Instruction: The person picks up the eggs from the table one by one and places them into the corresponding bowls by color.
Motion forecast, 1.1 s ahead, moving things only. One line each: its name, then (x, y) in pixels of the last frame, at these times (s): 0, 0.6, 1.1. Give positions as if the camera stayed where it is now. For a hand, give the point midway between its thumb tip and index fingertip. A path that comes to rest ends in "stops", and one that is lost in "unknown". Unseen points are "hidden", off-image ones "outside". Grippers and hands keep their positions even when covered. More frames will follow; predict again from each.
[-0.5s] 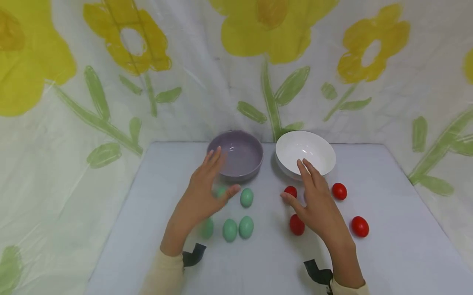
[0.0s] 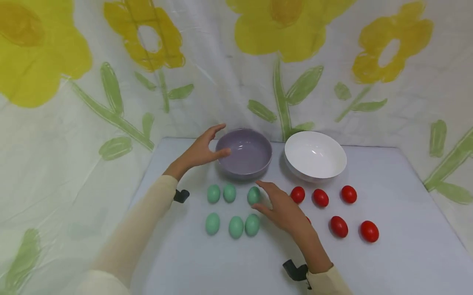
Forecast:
mint green egg: (253, 196) (255, 198) (250, 158)

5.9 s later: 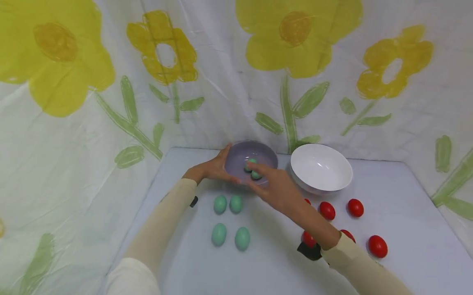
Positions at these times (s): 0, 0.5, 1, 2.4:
mint green egg: (242, 238) (242, 238) (243, 239) (247, 152)
right hand: (242, 176) (239, 233) (239, 240) (243, 150)

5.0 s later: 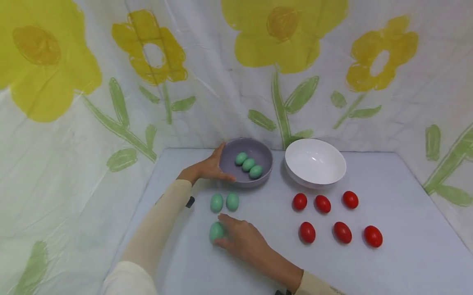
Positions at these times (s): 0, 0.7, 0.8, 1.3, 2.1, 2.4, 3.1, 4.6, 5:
mint green egg: (217, 233) (225, 214) (230, 205) (247, 155) (229, 160) stops
right hand: (213, 230) (221, 216) (226, 207) (241, 159) (225, 161) (225, 162) (227, 160) (225, 203) (225, 204)

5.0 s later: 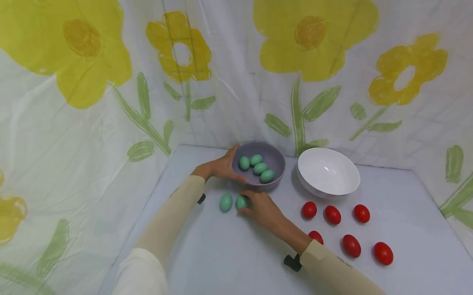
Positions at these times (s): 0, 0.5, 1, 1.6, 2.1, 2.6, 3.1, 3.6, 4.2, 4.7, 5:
mint green egg: (242, 202) (246, 195) (256, 154) (250, 166) (249, 169) stops
right hand: (236, 204) (241, 196) (251, 156) (245, 167) (244, 171) (245, 173) (246, 173) (246, 159) (218, 189) (220, 204) (222, 204)

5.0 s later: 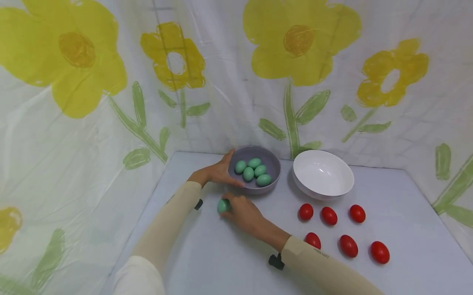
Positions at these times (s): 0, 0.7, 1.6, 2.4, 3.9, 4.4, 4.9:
mint green egg: (224, 206) (239, 197) (253, 176) (252, 180) (255, 182) stops
right hand: (219, 208) (235, 199) (248, 177) (250, 180) (295, 161) (338, 167) (339, 173)

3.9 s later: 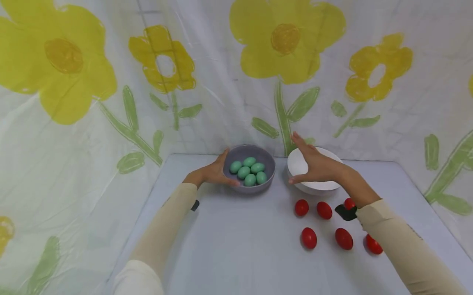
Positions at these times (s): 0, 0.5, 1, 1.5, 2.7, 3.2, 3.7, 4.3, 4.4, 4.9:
red egg: (302, 207) (302, 207) (302, 207) (302, 207) (302, 207) (301, 207) (313, 191) (310, 156) (308, 158) (305, 167)
right hand: (288, 158) (331, 163) (333, 169) stops

